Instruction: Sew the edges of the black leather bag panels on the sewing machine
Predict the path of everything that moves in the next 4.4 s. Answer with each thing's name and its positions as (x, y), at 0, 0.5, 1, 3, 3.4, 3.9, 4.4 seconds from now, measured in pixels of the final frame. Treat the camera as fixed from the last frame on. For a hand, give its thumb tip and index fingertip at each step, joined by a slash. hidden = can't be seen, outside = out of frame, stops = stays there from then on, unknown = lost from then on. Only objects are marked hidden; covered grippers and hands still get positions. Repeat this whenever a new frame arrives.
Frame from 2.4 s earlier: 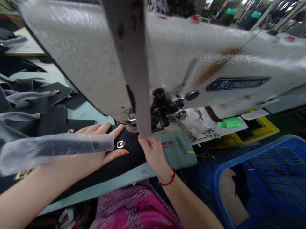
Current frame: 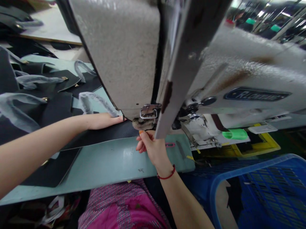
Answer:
black leather bag panel with wrapped handle: (98, 132) (86, 132) (86, 134) (94, 168) (114, 144) (93, 171) (102, 182)
right hand: (139, 129)/(137, 141) (139, 127)/(135, 139) (140, 145)/(134, 157) (136, 158)/(135, 169) (142, 140)/(134, 145) (132, 131)/(128, 139) (134, 132)/(132, 142)

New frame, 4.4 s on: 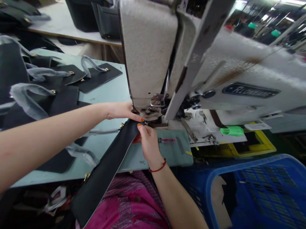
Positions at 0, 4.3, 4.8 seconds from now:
black leather bag panel with wrapped handle: (109, 167) (95, 96) (123, 95)
black leather bag panel with wrapped handle: (60, 155) (55, 138) (88, 172)
right hand: (138, 125)/(136, 134) (111, 111)/(114, 110) (110, 170)/(114, 156)

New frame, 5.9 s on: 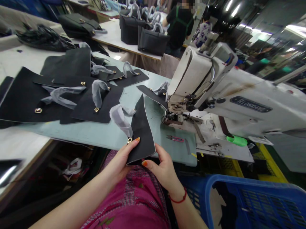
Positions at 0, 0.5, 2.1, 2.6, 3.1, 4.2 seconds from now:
black leather bag panel with wrapped handle: (141, 132) (140, 140) (127, 182) (144, 182) (137, 170) (134, 172)
right hand: (143, 161)/(145, 143) (141, 156)/(136, 153) (143, 173)/(141, 180) (193, 150)/(174, 142) (154, 153)/(149, 150) (150, 160)/(140, 156)

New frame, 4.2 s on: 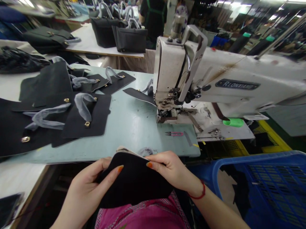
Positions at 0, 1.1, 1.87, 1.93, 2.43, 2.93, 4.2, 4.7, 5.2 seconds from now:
black leather bag panel with wrapped handle: (134, 180) (131, 174) (133, 170) (133, 170) (134, 171) hidden (143, 108) (144, 113) (143, 109)
left hand: (123, 170)/(120, 171) (119, 166)/(120, 172) (123, 168)/(124, 175) (123, 168)/(124, 175) (128, 163)/(131, 173) unknown
right hand: (147, 165)/(137, 163) (136, 160)/(129, 162) (128, 159)/(119, 160) (128, 159)/(118, 160) (128, 161)/(118, 161) (151, 145)/(145, 140) (158, 116)/(155, 126) (158, 116)/(154, 125) (157, 119)/(155, 128)

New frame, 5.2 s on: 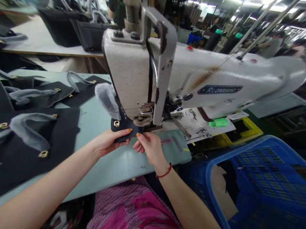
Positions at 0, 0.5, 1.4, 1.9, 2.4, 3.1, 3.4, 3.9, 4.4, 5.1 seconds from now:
black leather bag panel with wrapped handle: hidden hidden hidden hidden hidden (117, 97) (112, 83) (102, 57) hidden hidden
black leather bag panel with wrapped handle: (122, 121) (120, 120) (114, 112) (103, 122) (95, 146) (101, 147) (101, 147) (101, 147) (101, 147) (102, 156)
pink thread snips: (165, 141) (165, 141) (165, 141) (165, 141) (165, 141) (169, 145) (146, 141) (140, 140) (156, 141) (166, 151)
left hand: (132, 133)/(131, 130) (132, 130)/(131, 126) (130, 127)/(128, 126) (133, 133)/(130, 132) (141, 138)/(144, 139) (131, 97)/(130, 106) unknown
right hand: (137, 133)/(136, 145) (138, 130)/(133, 144) (136, 128)/(130, 140) (137, 129)/(134, 142) (143, 131)/(145, 143) (168, 145)/(165, 145) (138, 146)/(141, 147) (135, 144)/(135, 151) (154, 141)/(150, 139) (141, 138)/(146, 149)

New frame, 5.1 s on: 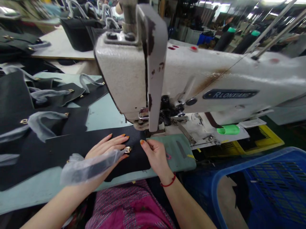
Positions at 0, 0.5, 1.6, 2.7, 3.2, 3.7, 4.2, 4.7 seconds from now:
black leather bag panel with wrapped handle: (103, 156) (104, 148) (97, 150) (97, 147) (102, 148) (111, 134) (108, 138) (108, 138)
left hand: (124, 154)/(125, 148) (125, 146)/(125, 142) (121, 142)/(125, 133) (123, 139)/(122, 136) unknown
right hand: (142, 141)/(147, 153) (142, 135)/(147, 147) (142, 151)/(139, 161) (142, 148)/(143, 160) (141, 137)/(142, 150) (139, 130)/(140, 143) (140, 132)/(140, 143) (143, 154)/(140, 164)

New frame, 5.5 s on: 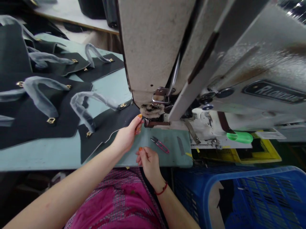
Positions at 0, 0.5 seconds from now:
black leather bag panel with wrapped handle: (108, 130) (109, 138)
left hand: (142, 116)/(139, 126) (134, 129)/(137, 132)
right hand: (141, 147)/(136, 157) (148, 130)/(139, 132)

